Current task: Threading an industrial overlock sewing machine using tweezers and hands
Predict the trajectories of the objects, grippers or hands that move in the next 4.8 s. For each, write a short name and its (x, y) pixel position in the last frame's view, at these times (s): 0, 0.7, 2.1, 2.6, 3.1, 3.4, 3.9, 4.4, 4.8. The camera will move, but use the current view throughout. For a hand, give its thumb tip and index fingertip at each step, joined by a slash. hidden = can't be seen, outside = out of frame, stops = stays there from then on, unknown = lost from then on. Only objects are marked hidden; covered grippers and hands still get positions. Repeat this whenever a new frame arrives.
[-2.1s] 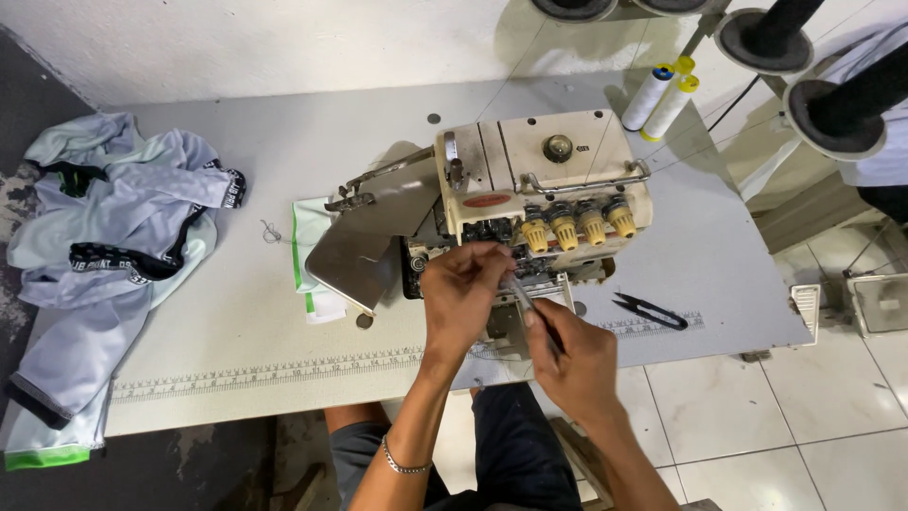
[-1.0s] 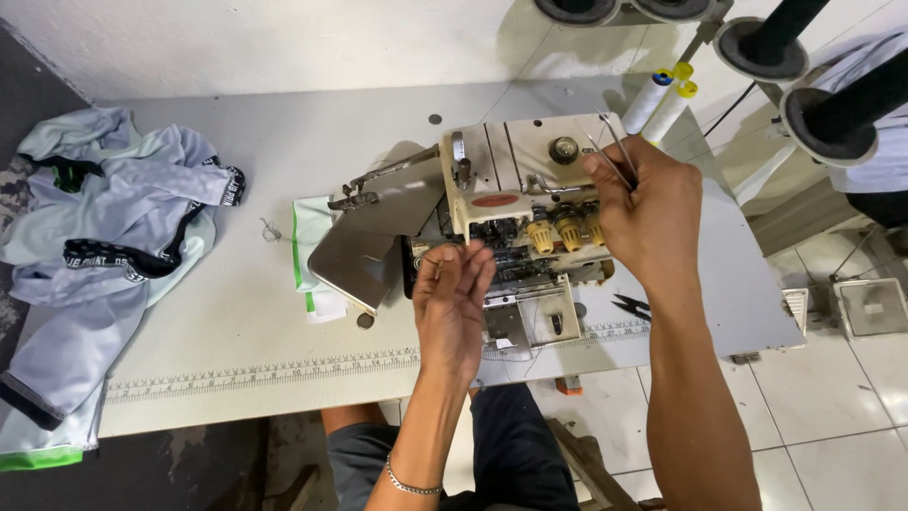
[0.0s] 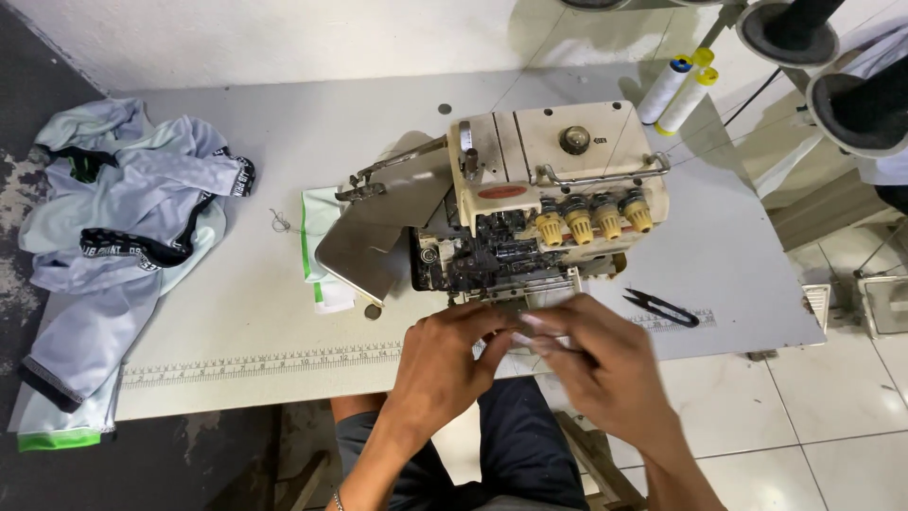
metal tweezers: (536, 329) (450, 344) (514, 339) (528, 318) (549, 312) (549, 315) (586, 326) (559, 300) (547, 295)
thin dark sewing thread: (511, 321) (413, 290) (503, 291) (514, 266) (518, 265) (531, 269) (524, 267) (524, 269) (522, 278)
left hand: (505, 337)/(518, 322) (378, 286)/(388, 279) (510, 302)/(505, 290) (506, 262)/(507, 266) (505, 264)/(511, 257) (531, 269)/(531, 259) (518, 265)/(522, 260) (517, 269)/(522, 260) (513, 279)/(518, 268)
right hand: (541, 341)/(527, 316) (461, 308)/(442, 309) (512, 297)/(505, 282) (534, 277)/(518, 267) (546, 264)/(533, 266) (544, 266)/(534, 267) (560, 334)/(588, 303) (574, 313)/(580, 305) (570, 302)/(569, 306)

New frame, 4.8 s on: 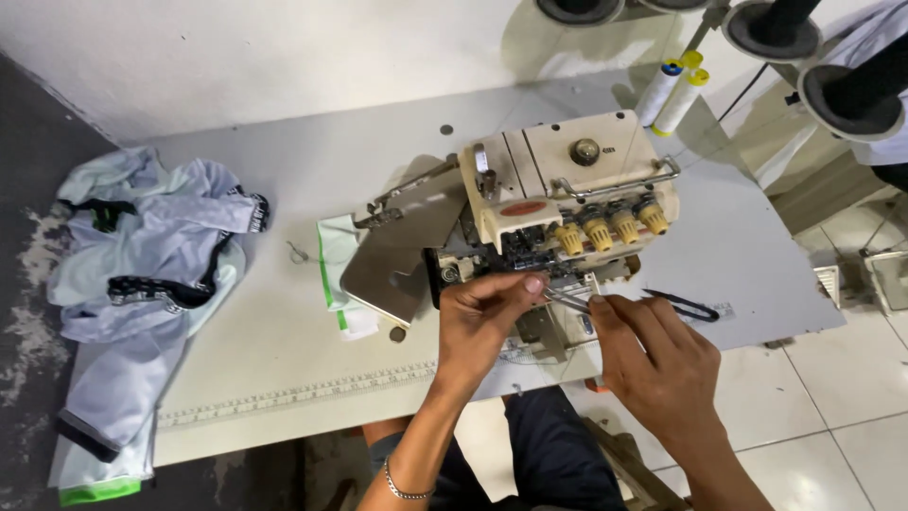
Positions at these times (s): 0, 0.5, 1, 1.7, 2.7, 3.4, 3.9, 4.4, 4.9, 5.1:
metal tweezers: (572, 299) (564, 283) (570, 275) (586, 256) (580, 256) (588, 266) (577, 258) (574, 258) stops
thin dark sewing thread: (545, 285) (538, 265) (540, 256) (546, 243) (544, 242) (521, 244) stops
left hand: (536, 287)/(540, 276) (534, 270)/(535, 259) (530, 258)/(538, 255) (534, 258)/(538, 233) (538, 253)/(536, 231) (505, 249)/(505, 245) (509, 248)/(511, 235) stops
right hand: (595, 304)/(594, 308) (586, 292)/(591, 296) (592, 286)/(588, 286) (610, 263)/(598, 262) (608, 262)/(593, 260) (607, 276)/(608, 267) (591, 270)/(596, 261) (591, 269)/(592, 262) (596, 263)/(591, 262) (596, 261)/(590, 262)

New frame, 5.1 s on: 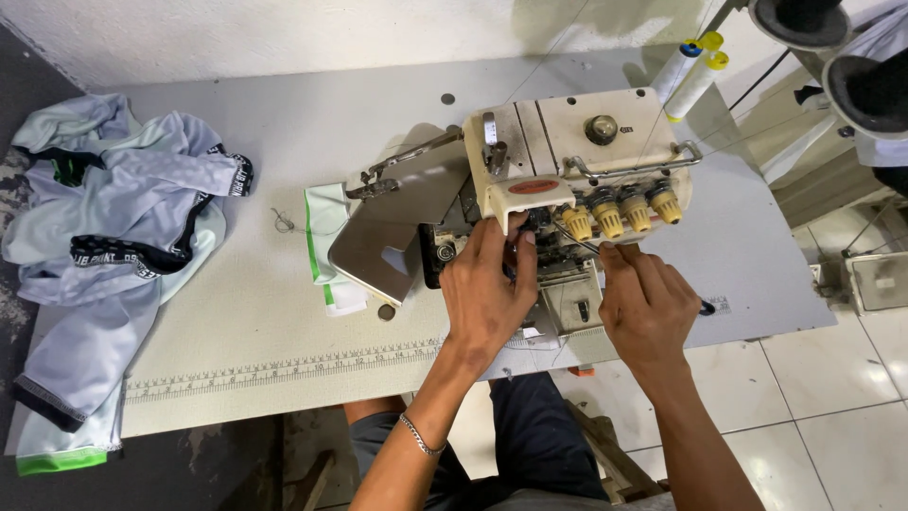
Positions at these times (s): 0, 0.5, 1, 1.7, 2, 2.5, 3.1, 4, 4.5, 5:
metal tweezers: (583, 244) (583, 244) (570, 264) (568, 262) (567, 245) (556, 239) stops
thin dark sewing thread: (539, 227) (550, 222) (536, 238) (538, 254) (527, 236) (528, 227) stops
left hand: (523, 237)/(524, 218) (544, 233)/(549, 218) (529, 238)/(534, 236) (534, 255)/(538, 245) (512, 245)/(514, 232) (522, 237)/(527, 219) (521, 234)/(528, 222) (520, 231)/(528, 221) (524, 230)/(528, 221) (527, 234)/(530, 223)
right hand: (610, 253)/(604, 254) (609, 251)/(603, 251) (596, 270)/(598, 267) (612, 262)/(594, 264) (612, 247)/(590, 252) (591, 248)/(578, 246) (592, 244)/(583, 245) (601, 246)/(586, 249) (601, 240)/(589, 251) (594, 243)/(588, 246)

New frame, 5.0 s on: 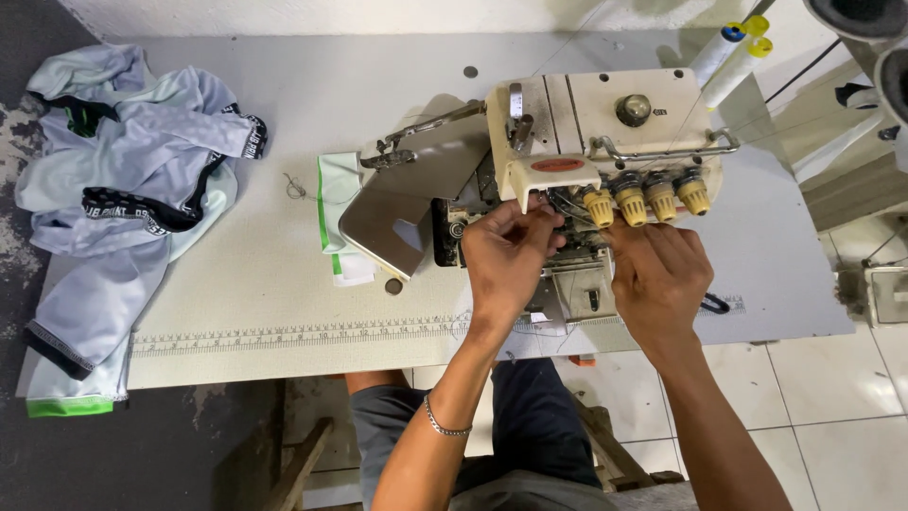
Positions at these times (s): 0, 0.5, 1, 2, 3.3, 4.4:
metal tweezers: (580, 217) (586, 223) (580, 245) (595, 248) (593, 252) (598, 265)
thin dark sewing thread: (549, 204) (553, 209) (565, 226) (561, 219) (548, 200) (542, 220)
left hand: (548, 214)/(552, 203) (545, 218)/(554, 205) (565, 231)/(566, 220) (560, 220)/(564, 217) (544, 197)/(544, 213) (527, 219)/(535, 209)
right hand: (617, 228)/(611, 231) (619, 231)/(611, 229) (606, 242)/(595, 253) (587, 246)/(598, 239) (598, 260)/(607, 252) (607, 283)/(610, 275)

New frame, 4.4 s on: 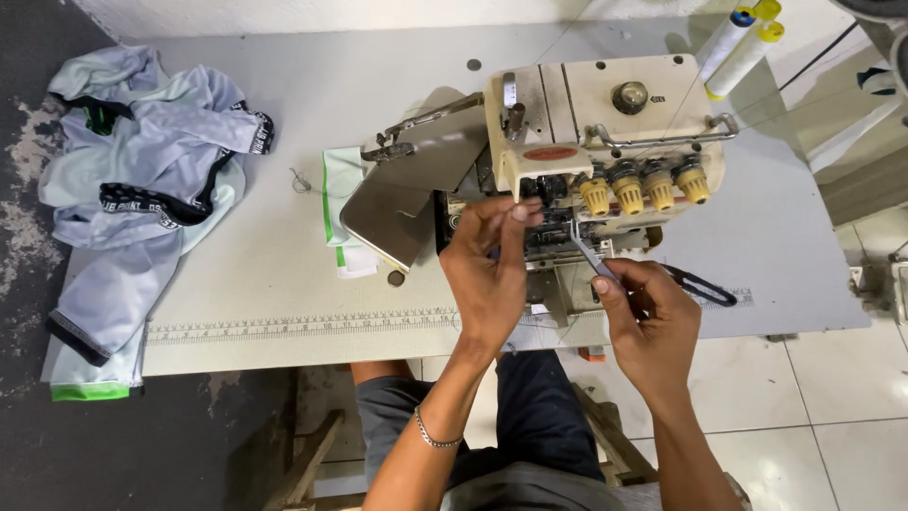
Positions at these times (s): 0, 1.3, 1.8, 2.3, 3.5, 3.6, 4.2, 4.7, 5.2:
metal tweezers: (593, 257) (559, 260) (552, 245) (552, 243) (570, 215) stops
thin dark sewing thread: (533, 212) (513, 233) (518, 230) (521, 228) (540, 200) stops
left hand: (519, 210)/(526, 201) (500, 228)/(506, 219) (512, 227)/(522, 226) (515, 220)/(526, 221) (522, 211)/(526, 187) (524, 211)/(529, 191) stops
right hand: (602, 275)/(605, 267) (576, 265)/(579, 257) (590, 241)/(573, 252) (581, 248)/(576, 251) (602, 223)/(594, 224) stops

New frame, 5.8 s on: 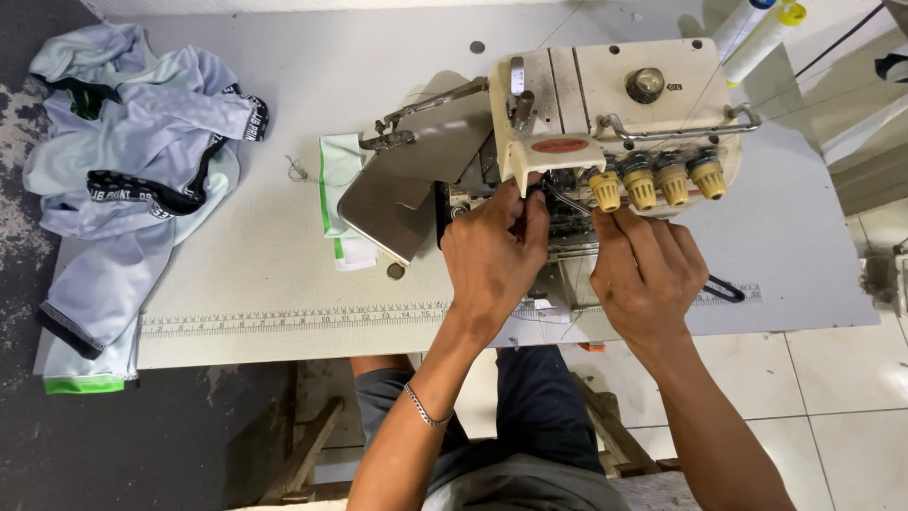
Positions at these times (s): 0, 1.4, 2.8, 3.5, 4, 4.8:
metal tweezers: (575, 204) (577, 207) (586, 228) (583, 236) (571, 229) (566, 208)
thin dark sewing thread: (545, 189) (547, 191) (563, 213) (556, 216) (567, 224) (569, 214)
left hand: (528, 201)/(533, 181) (533, 202)/(535, 190) (561, 210)/(557, 201) (554, 210)/(557, 199) (567, 226)/(560, 205) (582, 218)/(579, 200)
right hand: (605, 210)/(598, 219) (607, 209)/(604, 225) (626, 232)/(610, 240) (616, 243)/(606, 246) (579, 240)/(571, 243) (595, 224)/(582, 223)

